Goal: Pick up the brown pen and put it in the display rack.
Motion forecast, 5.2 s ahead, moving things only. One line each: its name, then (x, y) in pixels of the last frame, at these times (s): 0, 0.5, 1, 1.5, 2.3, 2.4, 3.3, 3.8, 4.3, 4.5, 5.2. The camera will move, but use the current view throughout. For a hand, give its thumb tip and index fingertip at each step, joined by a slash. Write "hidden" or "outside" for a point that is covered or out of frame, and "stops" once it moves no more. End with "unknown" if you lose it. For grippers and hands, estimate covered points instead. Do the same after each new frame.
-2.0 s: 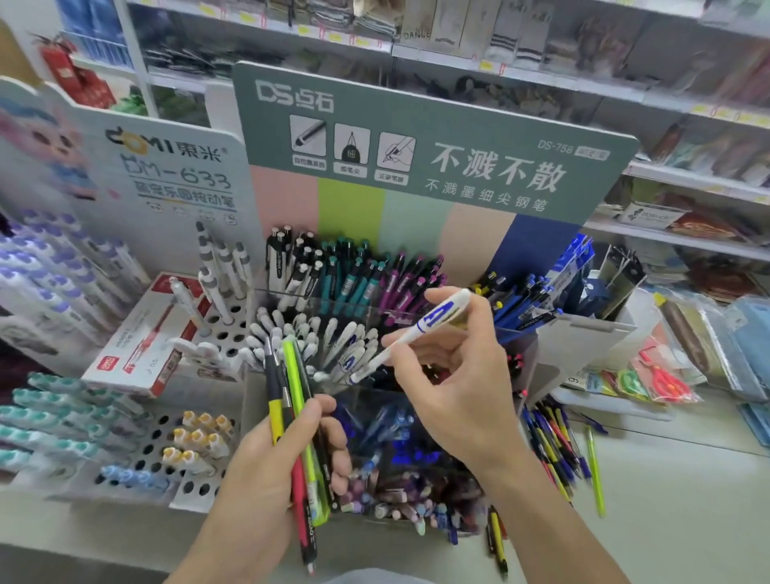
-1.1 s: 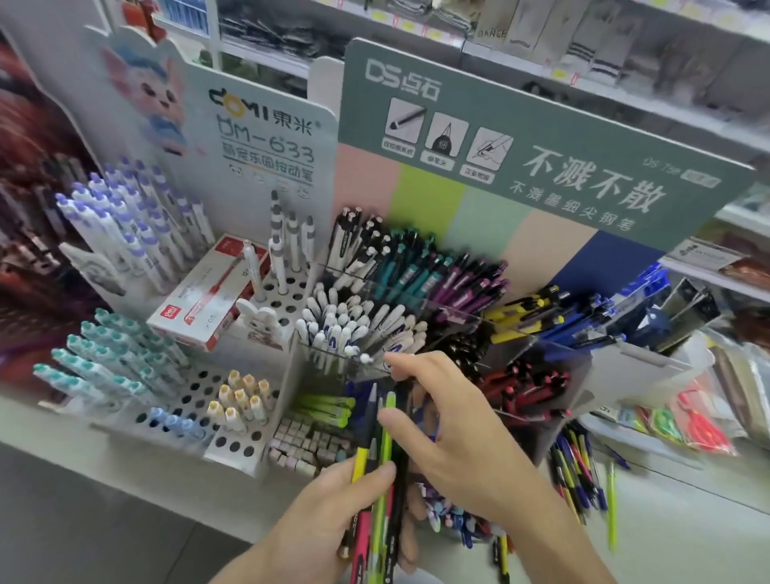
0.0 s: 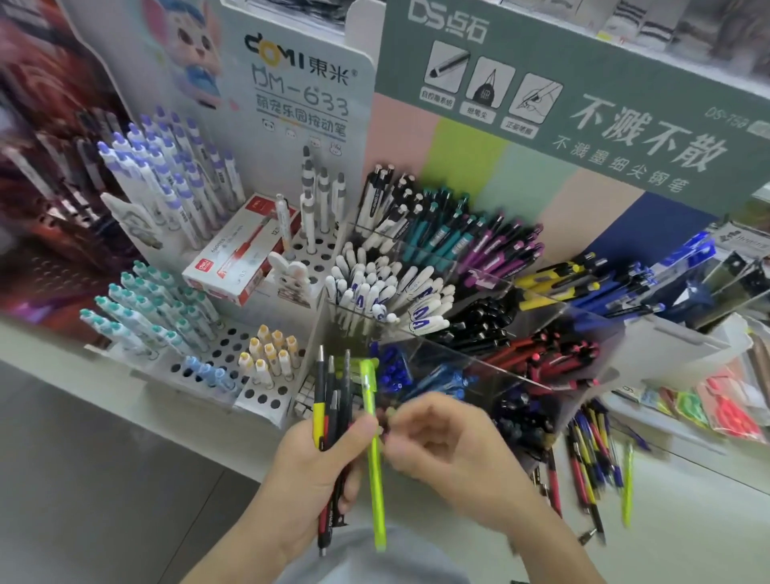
lime green pen: (374, 455) (388, 341) (359, 364) stops
bunch of pink and black pens: (327, 488) (292, 459) (343, 463) (388, 468) (396, 477) (395, 482) (499, 389) (499, 331) (513, 470) (504, 504) (567, 460)
black pen: (344, 434) (299, 420) (351, 441) (382, 450) (384, 471) (383, 475) hidden hidden hidden hidden (482, 424)
yellow and black pen: (319, 419) (274, 410) (326, 416) (358, 425) (370, 449) (373, 452) (349, 417) (413, 316) (473, 412) (471, 450) (469, 424)
left hand: (385, 419)/(372, 448) (308, 401)/(334, 399) (353, 404)/(394, 403) (390, 417)/(422, 434) (401, 432)/(414, 465) (405, 437)/(417, 471) (400, 392)/(391, 422) (488, 316)/(480, 302) (517, 462)/(518, 471) (523, 511)/(517, 502) (517, 446)/(502, 473)
right hand: (383, 446)/(390, 429) (410, 339)/(423, 328) (380, 376)/(375, 360) (425, 381)/(434, 373) (430, 409)/(436, 407) (428, 420)/(437, 418) (531, 377)/(523, 385) (537, 401)/(492, 369) (503, 399)/(500, 366) (495, 440)/(493, 418) (562, 430)/(555, 435)

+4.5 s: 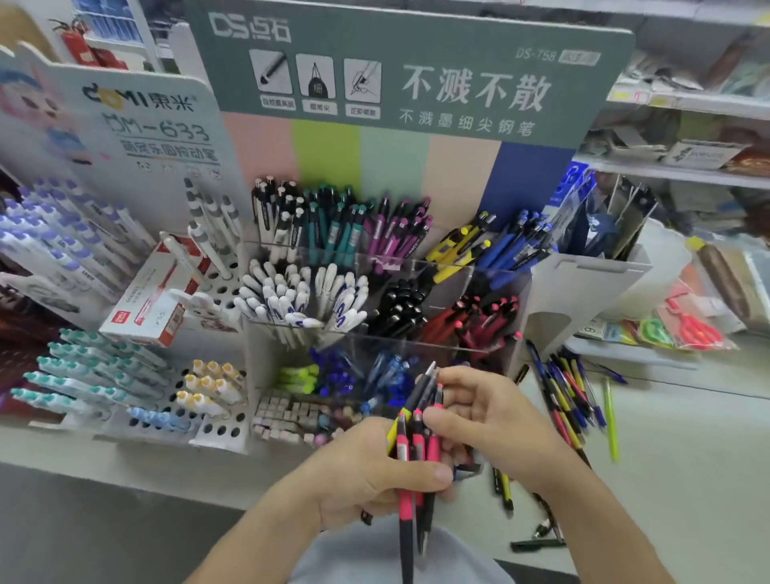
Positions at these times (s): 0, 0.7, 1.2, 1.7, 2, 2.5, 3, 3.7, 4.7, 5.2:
bunch of pink and black pens: (416, 476) (469, 418) (489, 322) (493, 319) (486, 321) stops
black pen: hidden (410, 402) (400, 408) (411, 399) (406, 383) (402, 376) (405, 300) hidden hidden hidden
yellow and black pen: (397, 430) (395, 405) (388, 385) (396, 402) (394, 396) (388, 397) (342, 363) (285, 308) (449, 246) (458, 250)
left hand: (452, 477)/(447, 469) (440, 415)/(442, 443) (415, 380)/(436, 403) (419, 396)/(442, 408) (423, 398)/(441, 398) (407, 389)/(412, 443) (334, 371)/(360, 355) (283, 298)/(299, 313) (445, 249)/(428, 238) (436, 261)/(423, 228)
right hand: (421, 414)/(420, 393) (485, 388)/(480, 395) (502, 304)/(504, 292) (499, 329)/(501, 287) (494, 313)/(512, 268) (405, 373)/(418, 332) (437, 290)/(406, 271) (390, 284)/(393, 264) (464, 245)/(476, 212) (505, 253)/(502, 233)

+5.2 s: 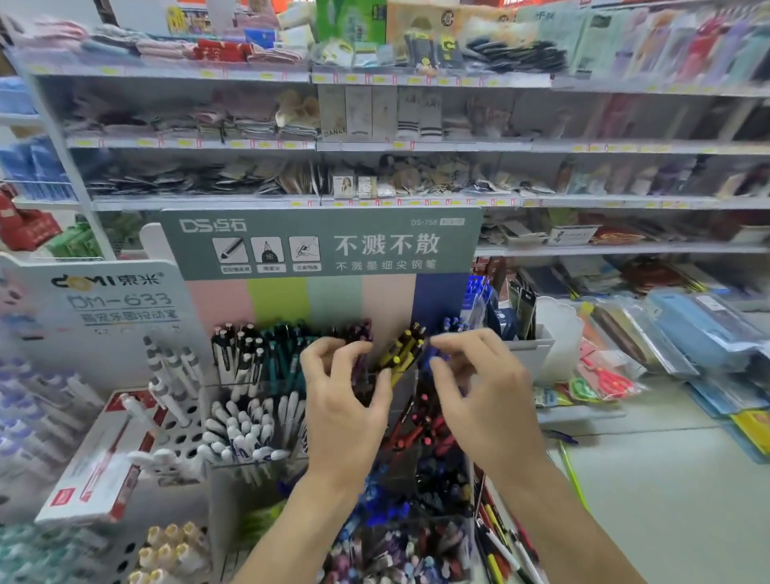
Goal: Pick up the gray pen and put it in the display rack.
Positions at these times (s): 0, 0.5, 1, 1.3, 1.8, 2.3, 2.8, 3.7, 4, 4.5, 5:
lime green pen: (573, 476) (573, 476) (573, 476) (576, 494) (582, 528) (587, 527) (619, 486) (626, 525) (589, 476) (563, 500) (560, 530)
clear blue pen: hidden hidden hidden hidden (553, 473) (560, 490) (600, 477) (606, 508) (573, 450) (544, 451) (550, 480)
bunch of yellow and black pens: hidden (533, 476) (533, 476) (533, 476) (533, 476) (534, 482) (539, 491) (535, 475) (529, 465) (533, 465) (538, 483)
left hand: (386, 371)/(369, 346) (575, 527)/(562, 490) (541, 553)/(488, 507) (533, 541)/(483, 505) (527, 469)/(500, 459) (523, 441)/(498, 451) (530, 450)/(496, 453) (525, 468)/(523, 480) (511, 433)/(506, 450) (543, 444)/(529, 469) (556, 461)/(533, 486)
right hand: (438, 357)/(431, 342) (593, 508)/(595, 493) (565, 492)/(578, 450) (531, 459)/(542, 427) (560, 496)/(561, 458) (590, 535)/(571, 503) (618, 490)/(609, 471) (626, 519)/(609, 506) (584, 461)/(575, 460) (550, 462)/(538, 454) (561, 493)/(555, 486)

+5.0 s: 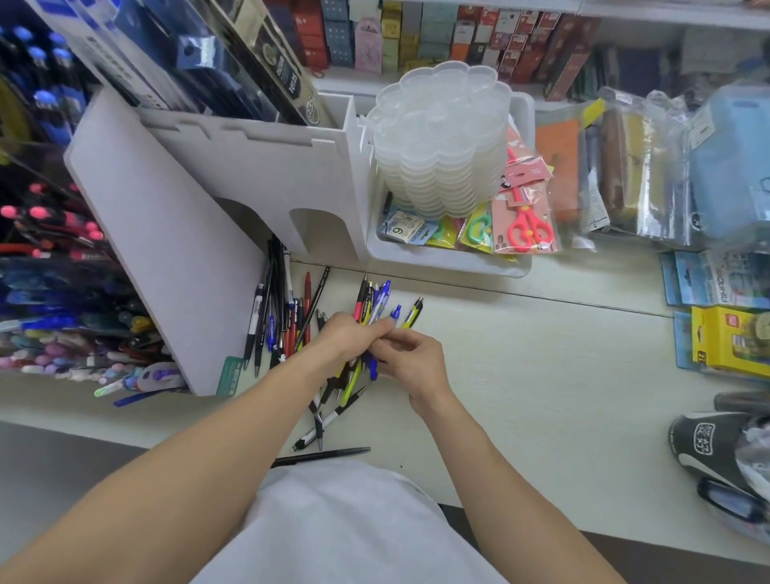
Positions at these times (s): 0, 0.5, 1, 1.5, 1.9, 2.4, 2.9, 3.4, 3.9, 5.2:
lime green pen: (354, 379) (373, 411) (362, 449) (363, 448) (351, 425) (340, 411) (341, 412) (355, 426) (340, 427) (317, 421)
clear blue pen: (375, 331) (385, 358) (376, 395) (386, 403) (362, 383) (353, 376) (360, 376) (366, 395) (364, 393) (344, 373)
bunch of yellow and black pens: (365, 331) (377, 360) (364, 394) (379, 386) (354, 368) (342, 354) (349, 358) (366, 382) (378, 379) (387, 390)
pink and black pen: (357, 315) (369, 350) (352, 384) (364, 391) (341, 369) (323, 356) (327, 359) (341, 367) (340, 379) (309, 376)
clear blue pen: (395, 315) (395, 315) (395, 315) (395, 315) (395, 327) (401, 383) (401, 408) stops
left hand: (393, 315)/(368, 331) (402, 380)/(403, 372) (388, 413)/(394, 411) (400, 422)/(398, 412) (373, 381)/(372, 394) (365, 374)/(360, 381) (368, 380)/(372, 371) (375, 390)/(377, 366) (376, 400)/(380, 377) (355, 373)/(356, 377)
right hand: (371, 348)/(372, 339) (374, 331)/(398, 289) (355, 381)/(361, 334) (398, 375)/(397, 354) (396, 310)/(418, 326) (391, 355)/(406, 357) (382, 353)/(394, 307) (363, 348)/(372, 329) (394, 353)/(395, 352) (424, 358)/(422, 357)

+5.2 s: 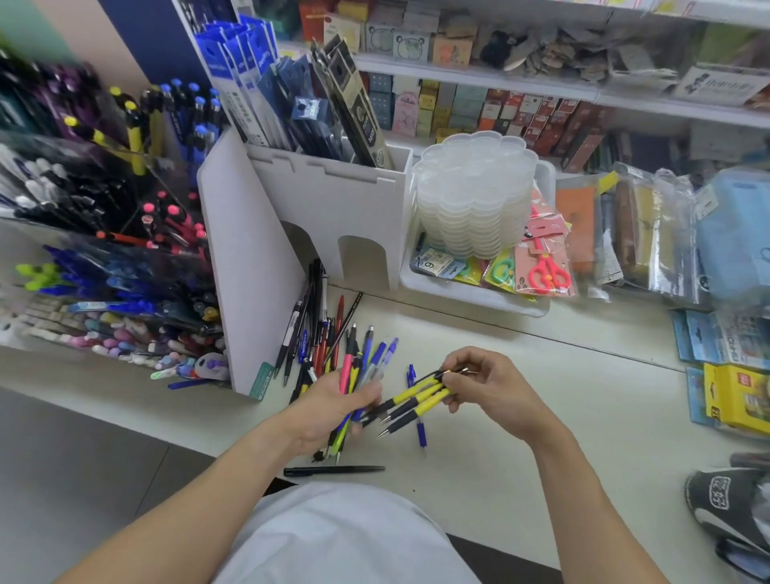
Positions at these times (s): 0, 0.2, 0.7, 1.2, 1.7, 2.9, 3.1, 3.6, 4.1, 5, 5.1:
lime green pen: (342, 427) (340, 442) (352, 441) (359, 448) (373, 426) (373, 454) (371, 456) (381, 395) (373, 403) (377, 416) (360, 417)
clear blue pen: (371, 385) (379, 395) (386, 395) (385, 403) (383, 420) (387, 433) (387, 435) (383, 425) (379, 416) (376, 421) (358, 419)
bunch of yellow and black pens: (411, 401) (406, 399) (409, 402) (425, 395) (406, 414) (404, 431) (406, 434) (423, 434) (438, 398) (426, 393) (413, 392)
pink and black pen: (346, 376) (357, 385) (362, 382) (368, 391) (371, 385) (372, 396) (374, 397) (367, 388) (364, 379) (383, 386) (367, 383)
left hand: (382, 385)/(379, 392) (402, 410)/(391, 404) (405, 405)/(400, 406) (390, 412)/(396, 408) (390, 385)/(407, 391) (399, 409)/(414, 424) (395, 408)/(409, 416) (392, 404)/(394, 392) (398, 382)/(400, 402) (412, 398)/(416, 420) (397, 398)/(398, 425)
right hand: (446, 378)/(445, 376) (429, 376)/(427, 374) (412, 370)/(410, 376) (426, 355)/(425, 367) (404, 375)/(406, 388) (399, 395)/(401, 401) (400, 400)/(401, 404) (423, 399)/(421, 405) (447, 365)/(446, 376) (433, 355)/(446, 366) (419, 356)/(433, 364)

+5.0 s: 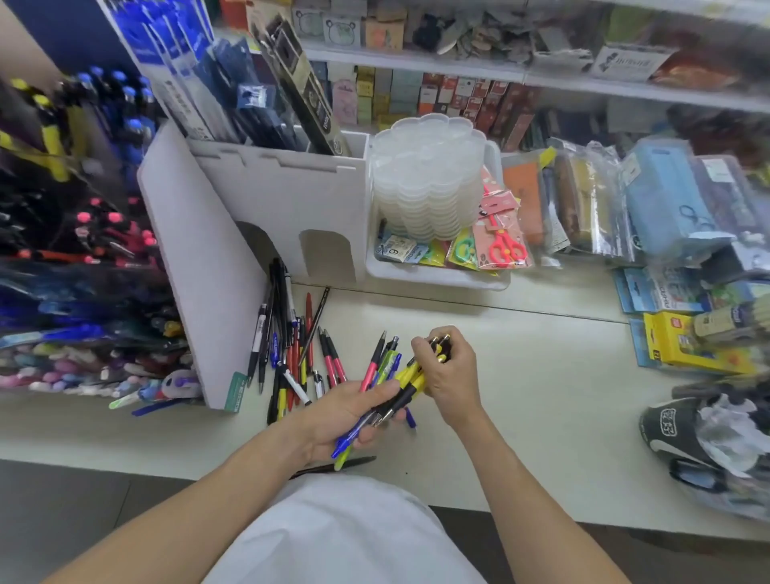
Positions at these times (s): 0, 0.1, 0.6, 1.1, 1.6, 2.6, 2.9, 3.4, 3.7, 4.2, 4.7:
lime green pen: (367, 407) (351, 410) (164, 331) outside outside outside outside outside outside outside outside
clear blue pen: (367, 412) (349, 412) (156, 373) outside outside outside outside outside outside outside (112, 319)
bunch of yellow and black pens: (411, 377) (399, 378) (220, 318) outside outside outside outside outside outside stops
pink and black pen: (369, 376) (354, 375) (150, 325) outside outside outside outside outside outside outside outside
left hand: (400, 383)/(405, 404) (386, 386)/(389, 412) (172, 313)/(210, 358) outside outside outside outside outside outside outside/(5, 269) outside/(124, 352)
right hand: (413, 339)/(427, 347) (401, 341)/(415, 347) (252, 272)/(265, 277) (51, 148)/(53, 172) outside (2, 159)/(14, 51) outside (9, 141)/outside (37, 159)/outside outside (110, 254)/(141, 220)

